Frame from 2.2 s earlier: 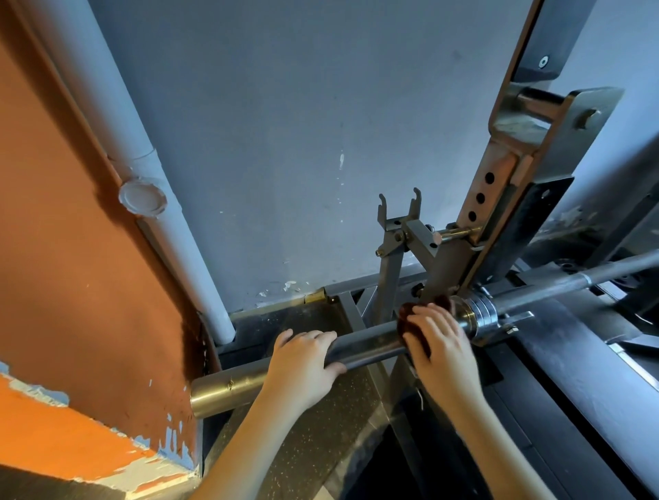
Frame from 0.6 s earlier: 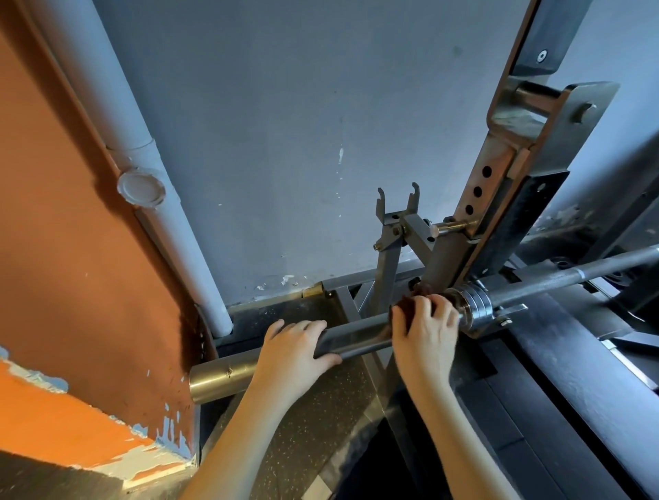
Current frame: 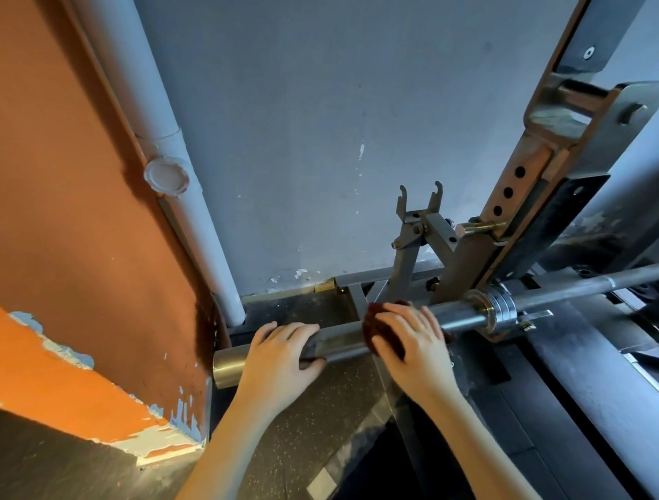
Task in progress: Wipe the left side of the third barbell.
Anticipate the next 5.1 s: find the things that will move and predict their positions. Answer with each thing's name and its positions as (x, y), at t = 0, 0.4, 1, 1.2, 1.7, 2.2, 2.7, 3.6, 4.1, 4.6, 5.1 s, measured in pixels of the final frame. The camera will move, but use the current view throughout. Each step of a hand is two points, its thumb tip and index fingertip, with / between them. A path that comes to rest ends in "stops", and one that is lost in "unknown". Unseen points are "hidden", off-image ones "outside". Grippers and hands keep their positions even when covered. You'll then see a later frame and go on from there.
dark red cloth: (385, 326) (392, 323) (361, 331) (379, 327) (351, 331) (306, 346) (334, 340) (388, 324) (408, 321) (456, 314) (441, 313)
left hand: (324, 358)/(317, 324) (325, 353)/(318, 319) (300, 379)/(296, 331) (291, 379)/(288, 335) (284, 363)/(270, 321) (283, 362)/(270, 318) (281, 354)/(270, 313) (327, 371)/(323, 334) (362, 339)/(352, 298) (365, 374)/(359, 333) (361, 373)/(360, 332)
right hand: (378, 335)/(379, 315) (383, 326)/(386, 310) (347, 338)/(352, 320) (372, 332)/(378, 314) (338, 333)/(344, 316) (290, 355)/(290, 336) (327, 337)/(330, 321) (377, 333)/(382, 314) (407, 342)/(407, 317) (458, 322)/(458, 306) (436, 321)/(435, 309)

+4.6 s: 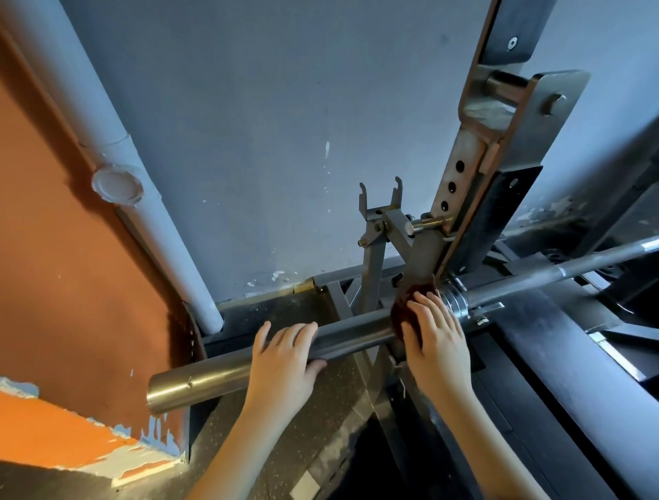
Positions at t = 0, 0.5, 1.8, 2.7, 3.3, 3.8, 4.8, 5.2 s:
dark red cloth: (408, 313) (393, 314) (397, 316) (345, 330) (369, 328) (350, 338) (272, 361) (255, 364)
left hand: (320, 382)/(312, 340) (315, 381)/(312, 339) (333, 380)/(326, 334) (307, 365)/(293, 336) (308, 354)/(290, 335) (275, 358)/(260, 342) (229, 377)/(228, 349) (213, 374)/(197, 364)
right hand: (409, 322)/(410, 305) (388, 322)/(388, 310) (393, 315)/(395, 306) (339, 342)/(341, 321) (366, 342)/(365, 315) (348, 355)/(345, 323) (269, 380)/(264, 345) (244, 375)/(236, 333)

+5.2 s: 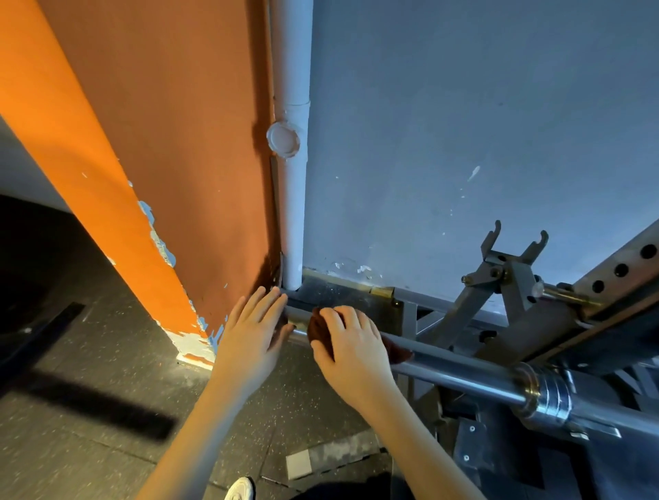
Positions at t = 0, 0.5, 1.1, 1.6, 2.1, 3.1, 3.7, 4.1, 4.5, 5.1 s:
dark red cloth: (325, 330) (313, 329) (342, 337) (383, 345) (417, 353) (442, 359) (440, 354) (435, 342) (395, 339) (311, 327)
left hand: (292, 318)/(282, 303) (271, 323)/(275, 298) (271, 332)/(277, 302) (346, 336)/(357, 301) (380, 342)/(389, 310) (375, 374)/(389, 330) (347, 356)/(347, 320) (347, 357)/(353, 320) (288, 330)/(291, 301) (281, 339)/(292, 307)
right hand: (314, 333)/(322, 296) (304, 340)/(312, 301) (331, 352)/(342, 322) (376, 356)/(387, 335) (411, 371)/(418, 349) (434, 371)/(445, 352) (425, 364)/(444, 348) (430, 344)/(443, 326) (387, 348)/(404, 326) (303, 341)/(316, 305)

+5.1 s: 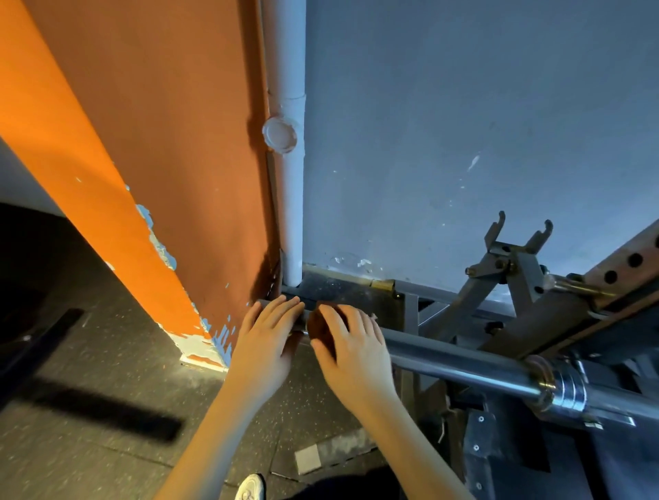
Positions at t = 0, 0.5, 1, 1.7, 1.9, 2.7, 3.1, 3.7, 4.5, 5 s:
dark red cloth: (321, 328) (356, 335) (432, 348) (486, 359) (494, 363) (472, 357) (455, 346) (386, 343) (371, 334) (384, 336)
left hand: (291, 341)/(301, 308) (297, 344)/(302, 309) (371, 339)/(376, 301) (411, 354)/(412, 320) (385, 386)/(392, 341) (362, 336)/(348, 319) (360, 340)/(350, 318) (350, 352)/(354, 317) (328, 335)/(338, 290) (316, 367)/(321, 320)
right hand: (314, 342)/(326, 306) (351, 349)/(363, 317) (422, 362)/(438, 338) (479, 375)/(493, 353) (492, 383)/(503, 361) (474, 360)/(481, 343) (450, 346)/(460, 332) (378, 346)/(384, 326) (367, 340)/(372, 319) (381, 338)/(387, 320)

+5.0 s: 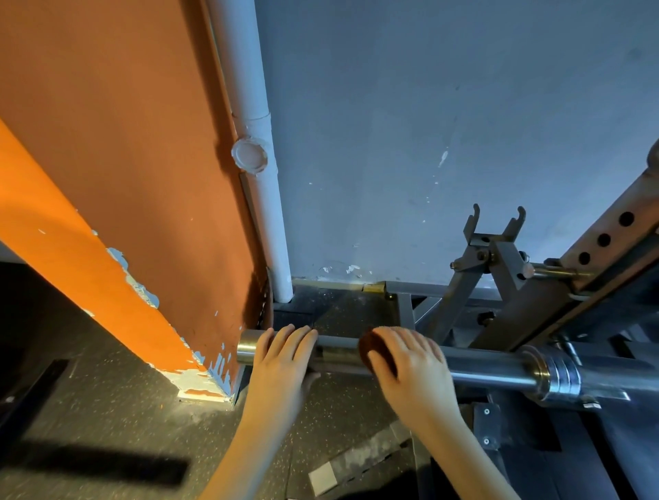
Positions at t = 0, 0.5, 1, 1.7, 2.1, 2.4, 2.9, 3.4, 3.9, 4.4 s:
dark red cloth: (377, 348) (388, 346) (421, 351) (471, 352) (448, 352) (478, 352) (492, 353) (495, 350) (455, 355) (460, 352)
left hand: (314, 389)/(313, 341) (312, 356)/(314, 329) (352, 379)/(357, 338) (386, 374)/(389, 343) (382, 382)/(390, 346) (395, 366)/(400, 333) (400, 360)/(397, 331) (395, 365)/(393, 337) (381, 399)/(384, 348) (343, 368)/(343, 337)
right hand: (374, 351)/(378, 332) (384, 348)/(389, 335) (427, 367)/(424, 348) (470, 372)/(473, 352) (445, 358)/(451, 342) (481, 356)/(482, 345) (493, 367)/(494, 350) (495, 362)/(497, 348) (457, 356)/(456, 341) (450, 366)/(468, 337)

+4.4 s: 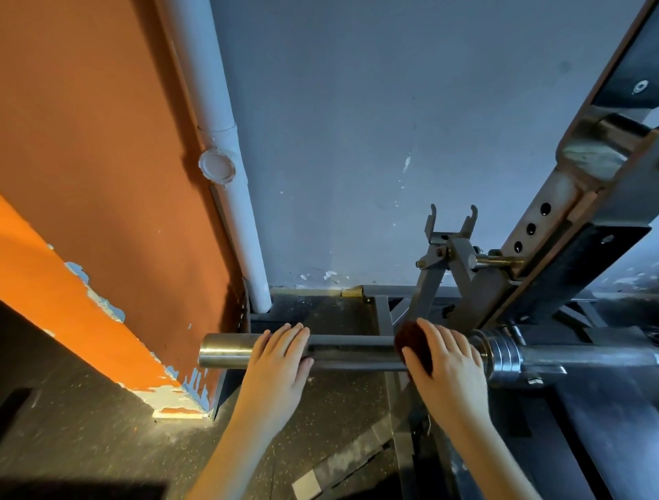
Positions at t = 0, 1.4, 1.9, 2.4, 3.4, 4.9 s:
dark red cloth: (415, 341) (317, 349) (303, 350) (303, 353) (299, 351) (270, 349)
left hand: (306, 366)/(305, 335) (332, 350)/(319, 303) (306, 354)/(297, 335) (310, 346)/(302, 333) (302, 343)/(296, 332) (274, 345)/(266, 331)
right hand: (407, 355)/(422, 326) (338, 365)/(345, 346) (346, 394)/(347, 347) (333, 357)/(333, 316) (336, 387)/(342, 337) (347, 389)/(351, 343)

